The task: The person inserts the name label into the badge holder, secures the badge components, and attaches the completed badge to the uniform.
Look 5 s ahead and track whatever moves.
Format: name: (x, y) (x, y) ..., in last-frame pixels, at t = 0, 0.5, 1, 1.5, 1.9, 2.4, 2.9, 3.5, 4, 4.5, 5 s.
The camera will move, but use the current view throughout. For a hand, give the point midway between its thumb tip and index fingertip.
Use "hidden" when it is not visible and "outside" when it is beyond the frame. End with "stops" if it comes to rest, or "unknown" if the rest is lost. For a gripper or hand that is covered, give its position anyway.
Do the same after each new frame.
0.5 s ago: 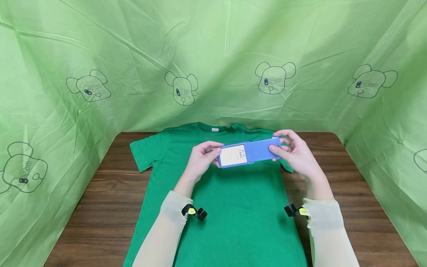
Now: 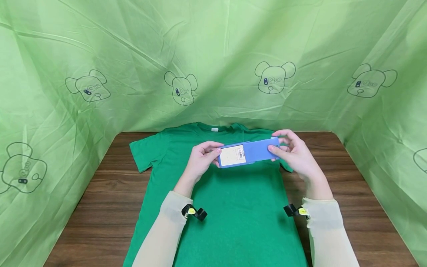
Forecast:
blue sliding badge cover: (261, 150) (257, 151) (252, 153) (252, 154) (260, 151) (264, 150) (262, 150) (255, 152) (252, 154) (248, 154) (246, 151)
right hand: (271, 142) (266, 143) (259, 145) (261, 146) (269, 143) (273, 142) (272, 142) (264, 144) (260, 145) (256, 146) (262, 144)

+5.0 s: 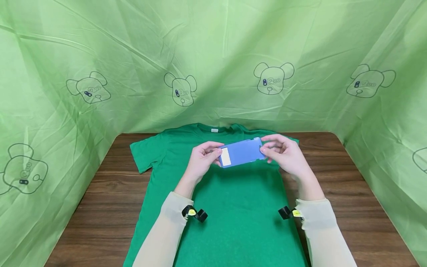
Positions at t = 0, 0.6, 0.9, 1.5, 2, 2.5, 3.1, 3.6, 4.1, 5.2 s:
blue sliding badge cover: (246, 151) (243, 151) (242, 151) (237, 153) (237, 152) (236, 152) (236, 153) (236, 154) (235, 152) (234, 151)
right hand: (262, 145) (258, 145) (258, 145) (253, 147) (252, 146) (251, 146) (252, 147) (253, 149) (262, 147) (304, 163)

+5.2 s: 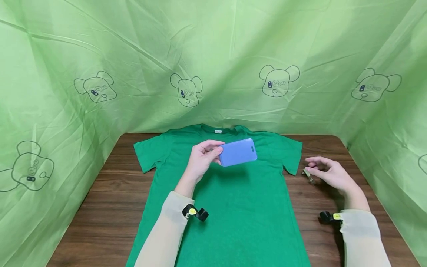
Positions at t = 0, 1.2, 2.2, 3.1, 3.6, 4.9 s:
blue badge holder with name card: (238, 152) (240, 154) (247, 158) (249, 158) (245, 156) (249, 158)
blue sliding badge cover: (238, 152) (240, 154) (247, 158) (249, 159) (246, 156) (250, 158)
metal badge clip: (308, 174) (295, 160) (276, 158) (276, 153) stops
left hand: (222, 147) (225, 148) (232, 151) (233, 151) (230, 149) (233, 151)
right hand: (308, 165) (301, 158) (280, 157) (277, 154) (280, 153) (282, 153)

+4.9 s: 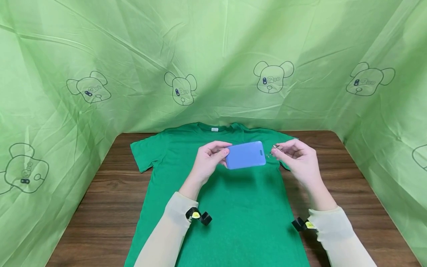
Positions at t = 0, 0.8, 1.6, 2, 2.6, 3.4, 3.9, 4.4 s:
blue badge holder with name card: (245, 155) (250, 157) (249, 157) (247, 157) (248, 155) (253, 161) (255, 166) (254, 169)
blue sliding badge cover: (246, 155) (250, 157) (249, 157) (247, 157) (248, 155) (253, 161) (255, 166) (254, 169)
left hand: (229, 148) (233, 152) (233, 153) (232, 152) (232, 152) (241, 165) (246, 170) (247, 168)
right hand: (277, 149) (275, 149) (273, 148) (272, 149) (267, 151) (271, 144) (266, 148) (265, 151)

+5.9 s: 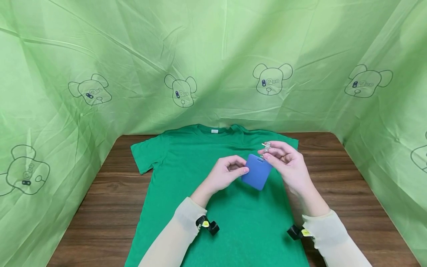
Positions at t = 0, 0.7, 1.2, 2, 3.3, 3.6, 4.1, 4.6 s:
metal badge clip: (267, 148) (267, 150) (268, 154) (265, 153) (250, 161) stops
left hand: (248, 169) (249, 164) (253, 168) (250, 167) (245, 160) stops
right hand: (266, 150) (267, 154) (264, 157) (263, 158) (253, 165) (252, 165) (256, 161) (256, 160)

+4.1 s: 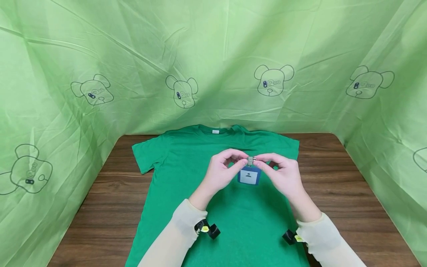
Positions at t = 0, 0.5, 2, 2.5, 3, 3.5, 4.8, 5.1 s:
blue badge holder with name card: (249, 175) (250, 175) (251, 179) (250, 174) (247, 176) (245, 175) (234, 171) (232, 171)
metal badge clip: (250, 161) (250, 161) (249, 162) (250, 160) (249, 159) (250, 159) (229, 150) (227, 149)
left hand: (247, 161) (247, 161) (247, 163) (247, 159) (251, 162) (251, 161) (230, 151) (227, 148)

